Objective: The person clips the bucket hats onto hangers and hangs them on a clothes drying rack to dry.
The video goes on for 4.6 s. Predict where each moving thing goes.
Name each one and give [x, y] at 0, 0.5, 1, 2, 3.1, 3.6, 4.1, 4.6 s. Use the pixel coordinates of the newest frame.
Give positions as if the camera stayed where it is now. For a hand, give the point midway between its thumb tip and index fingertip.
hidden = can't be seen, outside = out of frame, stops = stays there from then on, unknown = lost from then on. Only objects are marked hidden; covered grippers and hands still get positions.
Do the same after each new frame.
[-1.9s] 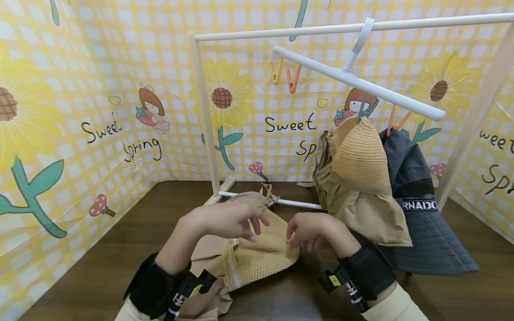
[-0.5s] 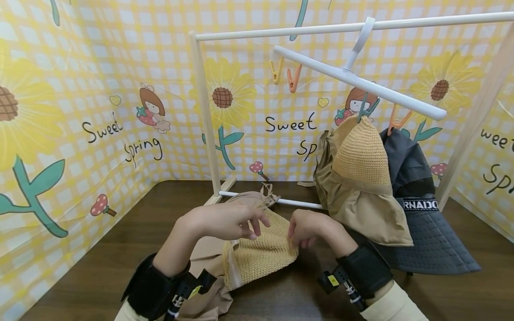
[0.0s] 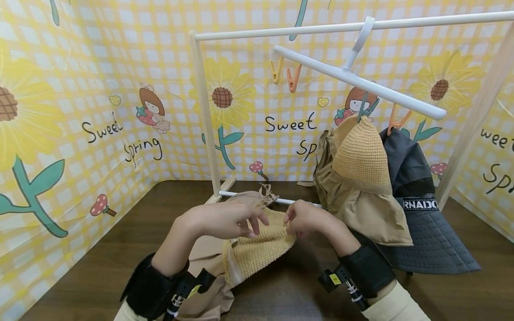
straw bucket hat with pinkish-beige brim: [237, 254] [236, 252] [239, 252] [241, 250] [245, 245] [249, 243] [253, 240] [259, 237]
left hand: [253, 231] [253, 229] [251, 223] [249, 221] stops
right hand: [280, 226] [274, 208] [274, 198] [271, 188] [264, 178] [265, 174] [268, 170] [272, 166]

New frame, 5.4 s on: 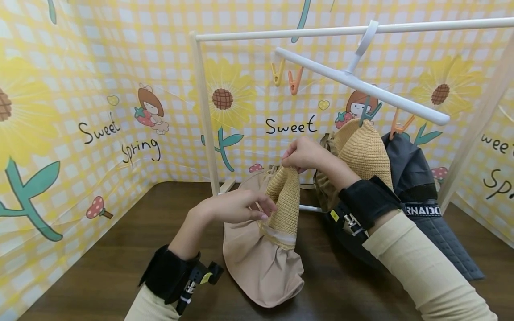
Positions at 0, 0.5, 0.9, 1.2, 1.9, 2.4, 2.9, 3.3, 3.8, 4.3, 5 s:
straw bucket hat with pinkish-beige brim: [270, 236] [276, 228] [280, 222] [288, 217] [295, 210] [299, 203] [302, 197] [304, 192] [304, 187] [304, 185] [309, 187]
left hand: [263, 214] [268, 200] [275, 186] [282, 180] [284, 172] [286, 167] [288, 159] [288, 152] [288, 142] [288, 134] [296, 135]
right hand: [276, 164] [277, 157] [278, 153] [281, 148] [283, 141] [285, 134] [285, 132] [286, 128] [287, 125] [289, 123] [291, 124]

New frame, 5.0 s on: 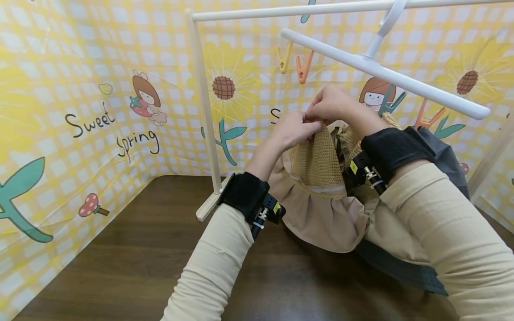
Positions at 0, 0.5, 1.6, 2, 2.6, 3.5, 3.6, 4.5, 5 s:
straw bucket hat with pinkish-beige brim: [318, 187] [320, 189] [323, 187] [323, 187] [326, 181] [327, 181] [325, 181] [327, 179] [329, 178]
white plastic hanger with colored clips: [371, 65] [371, 65] [374, 66] [376, 66] [381, 65] [383, 66] stops
left hand: [305, 129] [300, 128] [296, 126] [295, 124] [298, 115] [307, 114] [307, 113] [308, 108] [309, 104]
right hand: [299, 117] [306, 106] [337, 87] [348, 87] [366, 72] [350, 82] [334, 85] [299, 90] [299, 95]

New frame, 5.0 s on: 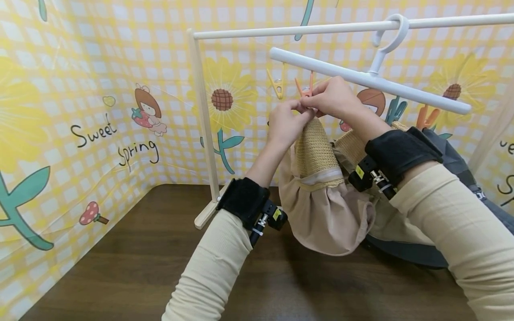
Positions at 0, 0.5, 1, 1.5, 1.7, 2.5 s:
straw bucket hat with pinkish-beige brim: [322, 184] [316, 188] [320, 189] [322, 190] [323, 190] [329, 194]
left hand: [302, 114] [302, 115] [294, 101] [296, 94] [303, 94] [302, 93]
right hand: [293, 106] [296, 109] [300, 110] [302, 110] [303, 112] [305, 116]

